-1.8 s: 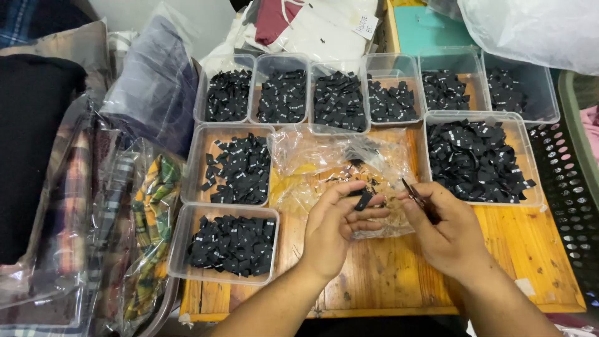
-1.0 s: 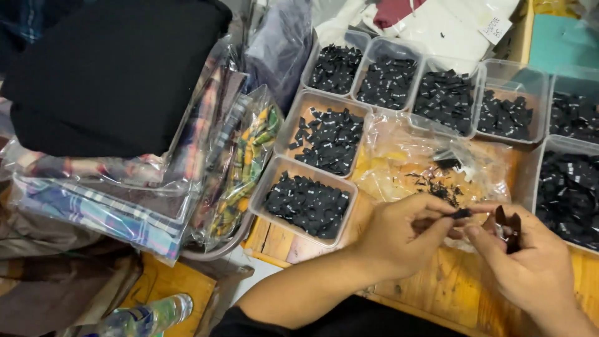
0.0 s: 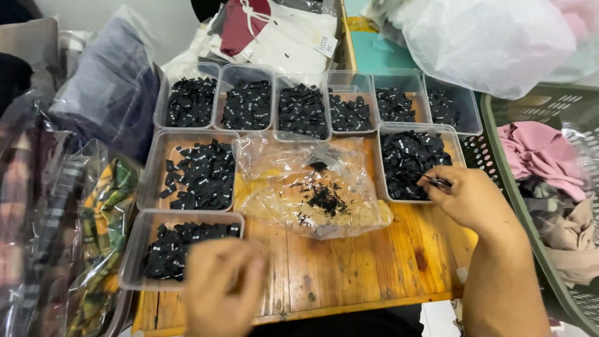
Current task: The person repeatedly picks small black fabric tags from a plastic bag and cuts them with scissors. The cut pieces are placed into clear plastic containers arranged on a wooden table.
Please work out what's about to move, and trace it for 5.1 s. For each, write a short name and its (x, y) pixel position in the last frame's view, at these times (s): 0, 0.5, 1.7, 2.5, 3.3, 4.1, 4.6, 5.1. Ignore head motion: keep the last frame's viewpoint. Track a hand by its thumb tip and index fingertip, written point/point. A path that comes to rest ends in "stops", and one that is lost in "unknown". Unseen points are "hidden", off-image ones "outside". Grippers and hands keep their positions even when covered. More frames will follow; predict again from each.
small black thread snips: (438, 183) (435, 180) (362, 197) (354, 214) (355, 220) stops
left hand: (263, 259)/(262, 254) (346, 261)/(351, 249) (330, 206)/(331, 199) (327, 208)/(329, 203) (326, 207)/(328, 206) (328, 210)/(329, 208) stops
right hand: (428, 189)/(420, 185) (425, 185)/(419, 185) (371, 205)/(358, 202) (355, 221)/(353, 214) (354, 224)/(352, 215) (352, 226)/(349, 216) stops

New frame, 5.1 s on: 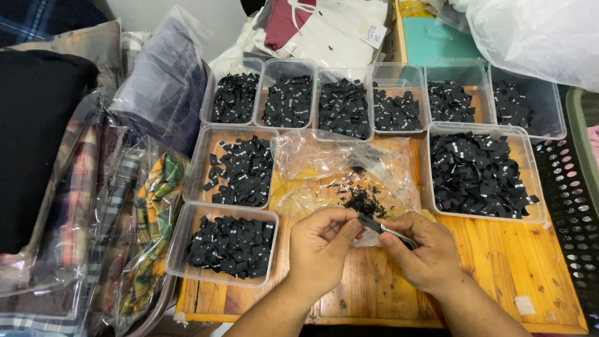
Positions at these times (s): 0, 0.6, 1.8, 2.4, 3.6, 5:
small black thread snips: (392, 233) (390, 233) (390, 229) (389, 229) (391, 218) (381, 228)
left hand: (359, 223)/(361, 221) (361, 224)/(362, 221) (356, 221)/(358, 216) (357, 221)/(358, 216) (346, 215)/(350, 209) (352, 217)/(354, 211)
right hand: (384, 237)/(383, 228) (382, 237)/(382, 227) (383, 232)/(381, 224) (383, 233)/(381, 225) (391, 225)/(389, 213) (378, 236)/(375, 221)

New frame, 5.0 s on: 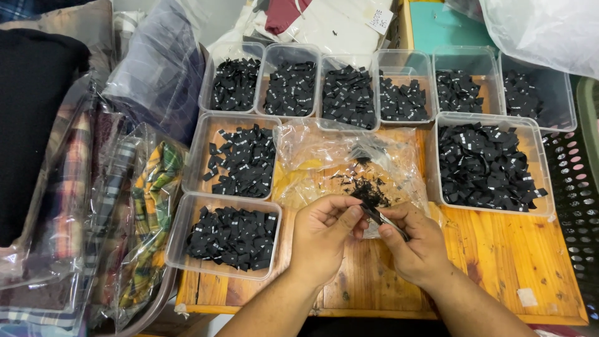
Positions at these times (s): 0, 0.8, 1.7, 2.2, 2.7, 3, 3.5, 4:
small black thread snips: (387, 222) (387, 222) (386, 223) (386, 223) (384, 215) (387, 207) (387, 209) (389, 217)
left hand: (359, 210)/(361, 204) (360, 210)/(360, 205) (359, 210)/(359, 206) (358, 208)/(358, 205) (354, 200)/(356, 197) (356, 201)/(358, 190) (357, 201)/(359, 196) (357, 204)/(360, 198)
right hand: (384, 229)/(381, 214) (383, 228)/(379, 215) (381, 228)/(378, 216) (379, 227)/(376, 217) (376, 213)/(372, 217) (393, 211)/(386, 213) (388, 215)/(386, 216) (386, 219)/(381, 216)

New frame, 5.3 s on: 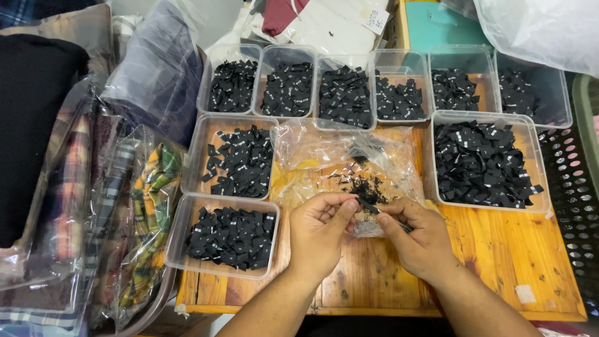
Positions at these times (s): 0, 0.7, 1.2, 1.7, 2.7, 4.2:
small black thread snips: (387, 217) (386, 202) (398, 214) (402, 209) (404, 109) (468, 145)
small black fabric tag: (362, 201) (356, 195) (376, 207) (378, 207) (388, 104) hidden
left hand: (355, 204)/(356, 199) (340, 206)/(356, 188) (369, 217)/(374, 205) (367, 217)/(372, 201) (363, 212)/(368, 202) (367, 216)/(368, 195)
right hand: (381, 217)/(378, 216) (391, 212)/(384, 205) (381, 218)/(384, 215) (389, 211)/(390, 213) (394, 111)/(395, 100) (467, 154)/(464, 141)

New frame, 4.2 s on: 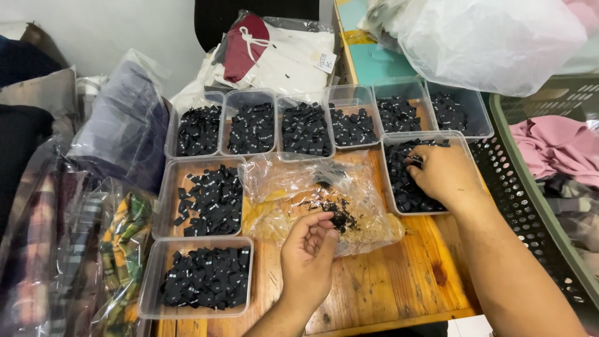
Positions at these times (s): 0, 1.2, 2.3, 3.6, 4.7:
small black thread snips: (415, 160) (425, 157) (441, 159) (362, 220) (354, 231)
small black fabric tag: hidden hidden (419, 163) (335, 220) (339, 222)
right hand: (415, 168)/(412, 157) (412, 163)/(429, 151) (426, 165)/(424, 165) (367, 229)/(349, 228) (359, 241)/(358, 235)

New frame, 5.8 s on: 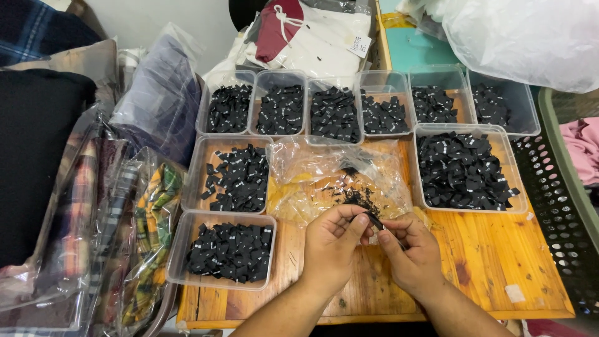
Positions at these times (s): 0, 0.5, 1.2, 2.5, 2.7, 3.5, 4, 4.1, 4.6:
small black thread snips: (378, 224) (377, 223) (377, 225) (376, 223) (375, 223) (377, 222) (376, 223) (376, 223) (393, 222)
right hand: (383, 235)/(383, 225) (382, 235)/(382, 226) (378, 231)/(377, 226) (378, 229)/(378, 227) (378, 231)/(378, 225) (382, 229)/(380, 225) (379, 229)/(377, 227) (379, 229)/(378, 227) (382, 228)/(383, 212)

